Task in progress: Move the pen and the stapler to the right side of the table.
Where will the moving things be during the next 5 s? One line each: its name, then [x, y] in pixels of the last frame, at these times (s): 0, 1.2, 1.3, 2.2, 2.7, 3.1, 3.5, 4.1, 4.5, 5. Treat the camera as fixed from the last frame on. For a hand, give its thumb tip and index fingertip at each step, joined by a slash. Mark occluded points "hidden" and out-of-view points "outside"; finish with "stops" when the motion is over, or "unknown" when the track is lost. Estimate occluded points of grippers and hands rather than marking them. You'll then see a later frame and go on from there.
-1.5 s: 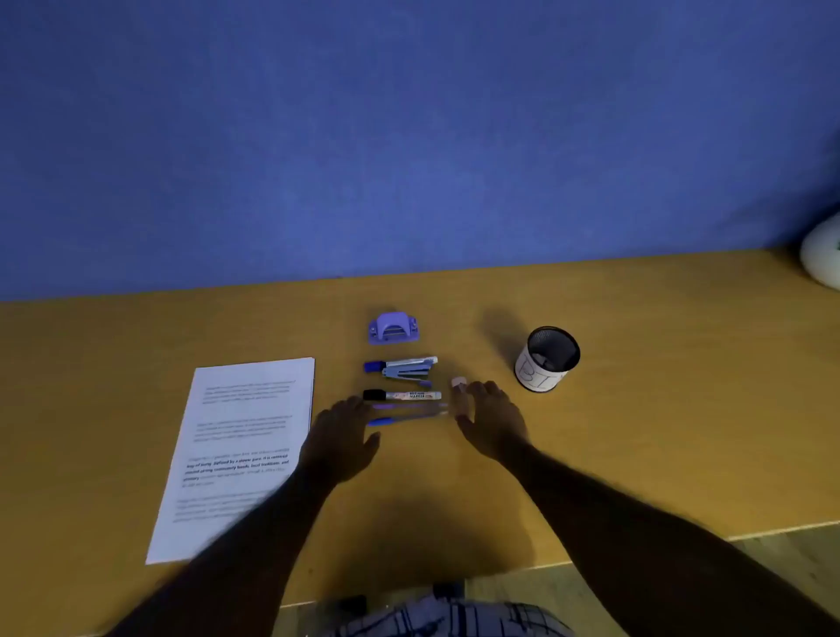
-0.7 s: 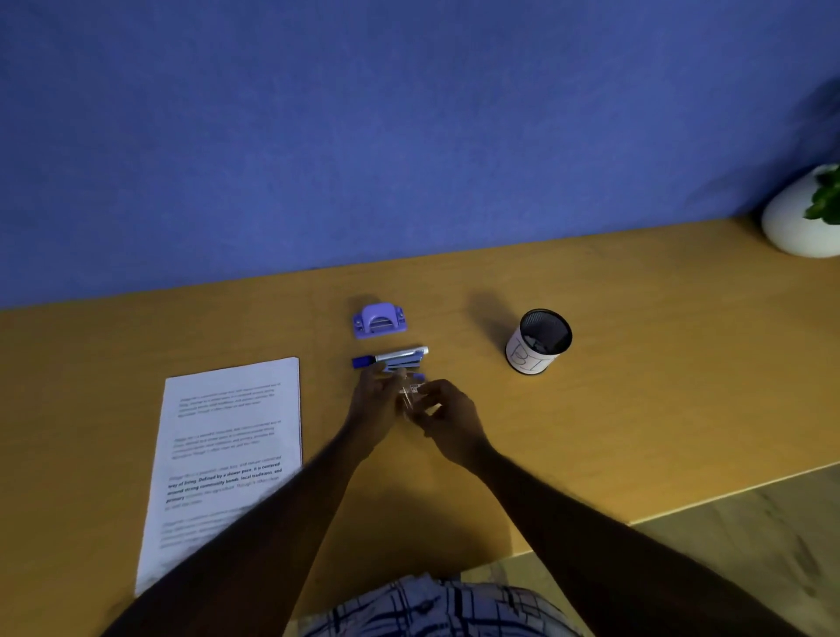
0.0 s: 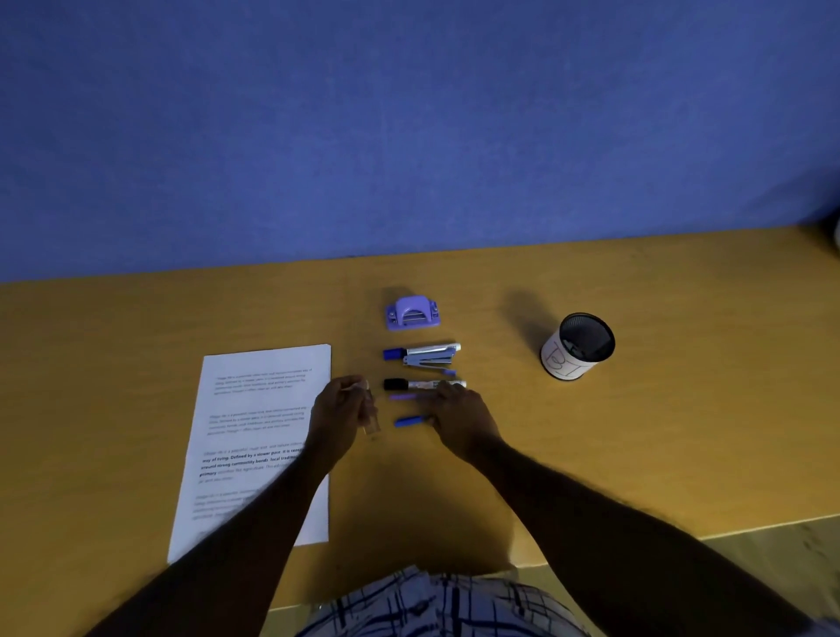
pair of blue and purple pens: [416, 411] [420, 404] [422, 403] [519, 268] [527, 263] [530, 263] [534, 263] [542, 263] [546, 272] [546, 272]
small clear container with white cap: [369, 411] [363, 413] [371, 412] [454, 309] [472, 296] [473, 299] [472, 300] [477, 297] [486, 278] [537, 257]
left hand: [363, 385]/[369, 393] [361, 388]/[368, 399] [366, 385]/[373, 398] [458, 295]/[457, 314] [473, 278]/[474, 291] [476, 284]/[476, 293] [476, 285]/[476, 294] [480, 282]/[479, 296] [487, 264]/[486, 278] [483, 282]/[479, 276]
right hand: [429, 414]/[421, 396] [426, 406]/[427, 391] [430, 413]/[434, 401] [513, 275]/[509, 290] [530, 268]/[540, 276] [539, 267]/[545, 269] [541, 270]/[546, 271] [538, 269]/[555, 267] [492, 289]/[489, 280] [533, 259]/[539, 264]

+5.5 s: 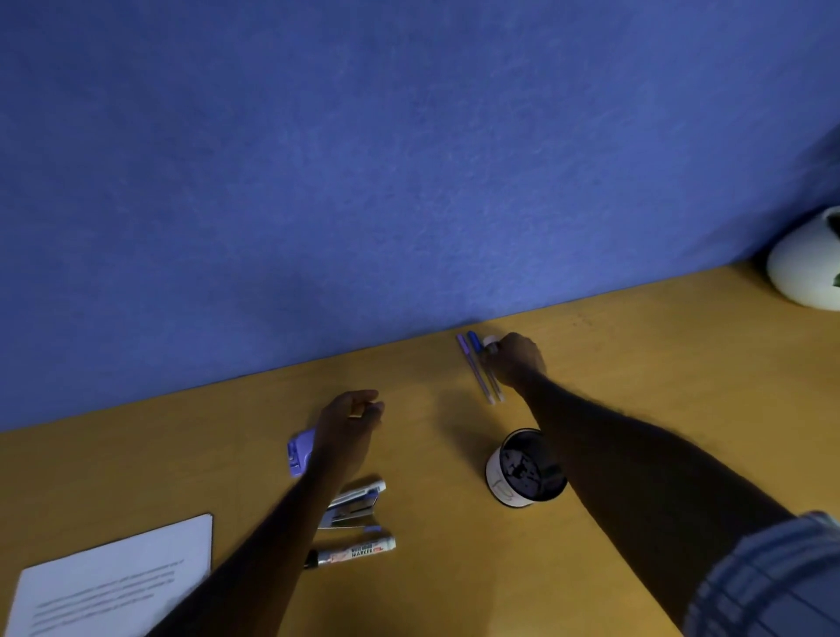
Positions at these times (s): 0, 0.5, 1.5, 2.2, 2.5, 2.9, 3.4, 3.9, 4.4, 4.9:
white marker with black cap: [350, 552] [350, 552] [350, 552] [313, 553] [299, 551] [288, 559] [287, 559] [306, 547] [358, 464] [442, 372]
white marker with blue cap: [352, 495] [352, 495] [352, 495] [352, 495] [352, 495] [327, 501] [327, 503] [340, 490] [377, 448] [444, 371]
left hand: [379, 406]/[378, 396] [379, 409]/[379, 398] [319, 511]/[323, 495] [297, 553]/[299, 596] [306, 546]/[315, 555] [296, 546]/[300, 556] [297, 543]/[301, 552] [317, 525]/[326, 531] [364, 454]/[367, 451] [392, 441]/[392, 430]
right hand: [488, 340]/[499, 354] [486, 348]/[504, 358] [378, 491]/[378, 482] [330, 567]/[347, 554] [323, 540]/[333, 537] [343, 513]/[337, 487] [336, 516]/[335, 488] [333, 508]/[341, 514] [372, 470]/[373, 472] [450, 371]/[462, 378]

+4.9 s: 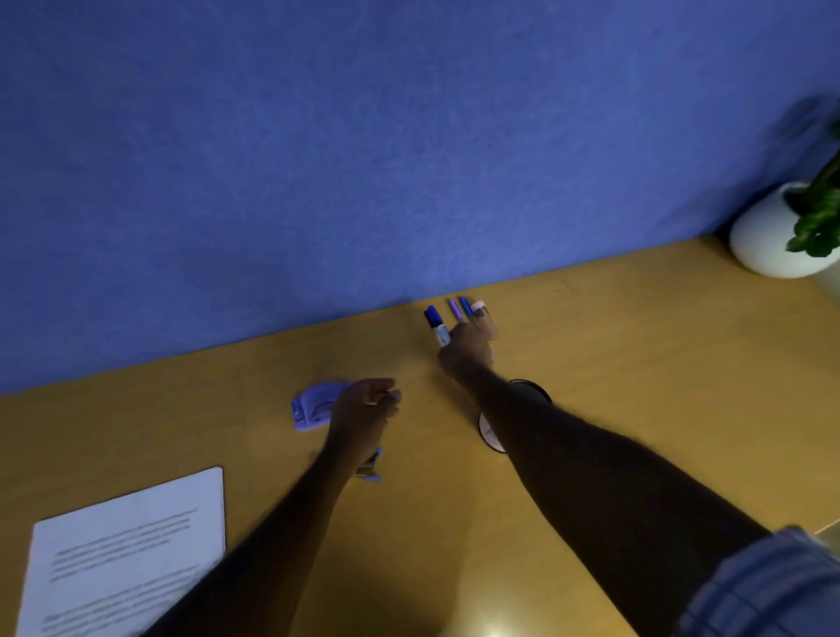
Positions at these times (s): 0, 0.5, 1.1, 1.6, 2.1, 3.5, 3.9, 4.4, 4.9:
white marker with black cap: [441, 330] [451, 316] [452, 319] [456, 325] stops
small blue-grey stapler: [371, 464] [371, 464] [371, 464] [371, 464] [347, 469] [421, 324] stops
left hand: [395, 394]/[394, 385] [393, 394]/[393, 384] [389, 402]/[389, 394] [380, 424]/[382, 409] [320, 501]/[319, 470] [377, 466]/[383, 451] [377, 468]/[385, 455] [336, 481]/[341, 456] [241, 574]/[231, 543]
right hand: [446, 331]/[457, 339] [460, 334]/[464, 325] [446, 334]/[455, 326] [420, 355]/[428, 341] [354, 483]/[359, 449] [421, 331]/[438, 311] [414, 336]/[437, 310] [367, 381]/[385, 362] [308, 505]/[325, 467]

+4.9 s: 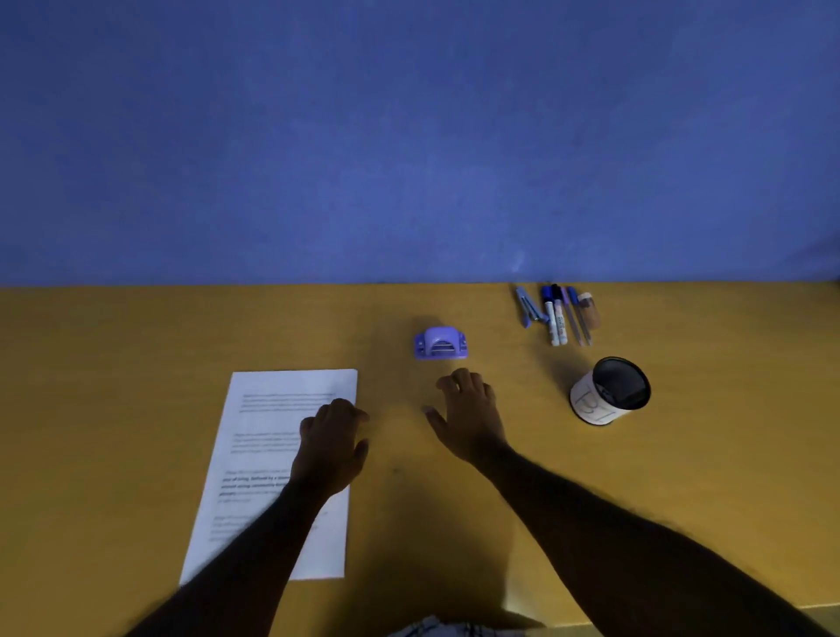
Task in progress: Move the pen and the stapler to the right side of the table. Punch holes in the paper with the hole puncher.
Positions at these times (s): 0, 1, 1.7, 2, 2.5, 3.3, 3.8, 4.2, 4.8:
stack of printed white paper: [278, 466] [293, 466] [304, 464] [328, 458] [389, 434] [441, 430] [440, 459] [438, 440] [439, 422]
left hand: [368, 443]/[364, 419] [248, 457]/[190, 458] [255, 461]/[203, 456] [258, 444]/[234, 447] [325, 435]/[320, 417] [387, 458]/[387, 441] [374, 458]/[382, 442] [372, 431]/[369, 419] [375, 408]/[370, 398]
right hand: [425, 407]/[440, 386] [326, 454]/[328, 453] [339, 452]/[337, 444] [359, 455]/[358, 441] [428, 451]/[422, 434] [494, 462]/[496, 439] [522, 450]/[515, 451] [519, 431]/[516, 430] [516, 406]/[515, 405]

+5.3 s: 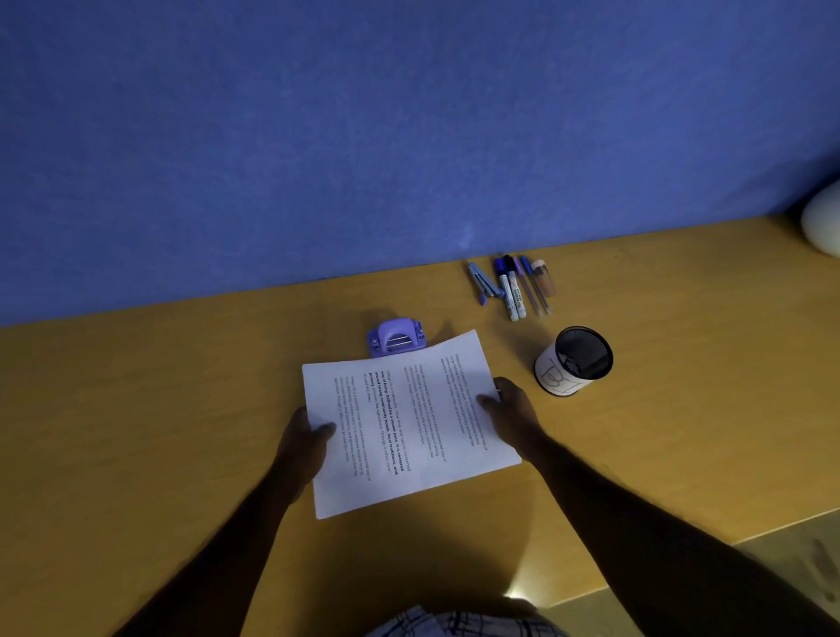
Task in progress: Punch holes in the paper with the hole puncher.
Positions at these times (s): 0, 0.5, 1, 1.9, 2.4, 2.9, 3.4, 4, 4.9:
stack of printed white paper: [407, 420] [407, 418] [410, 408] [403, 402] stops
left hand: [334, 424]/[332, 414] [335, 423]/[331, 410] [334, 413]/[330, 398] [326, 403]/[314, 391] stops
right hand: [479, 393]/[479, 389] [479, 392]/[480, 387] [481, 378]/[484, 368] [479, 375]/[478, 370] [476, 353]/[489, 344] [393, 318]/[414, 313] [388, 319]/[424, 318] [390, 319]/[424, 313] [390, 318]/[417, 315]

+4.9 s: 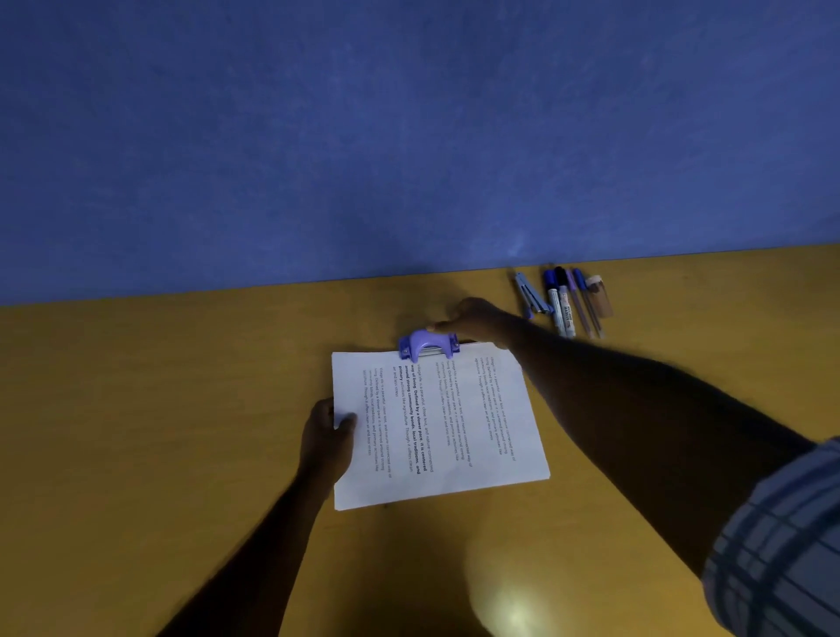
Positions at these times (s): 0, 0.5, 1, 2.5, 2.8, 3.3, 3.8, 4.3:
stack of printed white paper: [434, 422] [436, 423] [437, 449] [461, 430] [472, 413] [465, 462] [466, 470] [446, 411]
left hand: [353, 413]/[343, 404] [355, 417]/[350, 409] [354, 441]/[351, 428] [397, 438]/[400, 422] [399, 437]/[393, 416] [408, 441]/[396, 404] [417, 455]/[410, 424] [379, 429]/[374, 398]
right hand: [426, 329]/[453, 326] [492, 385]/[512, 367] [507, 436]/[534, 415] [531, 475]/[523, 449] [533, 449]/[541, 413] [537, 454]/[570, 407] [522, 467]/[544, 431] [545, 433]/[539, 413]

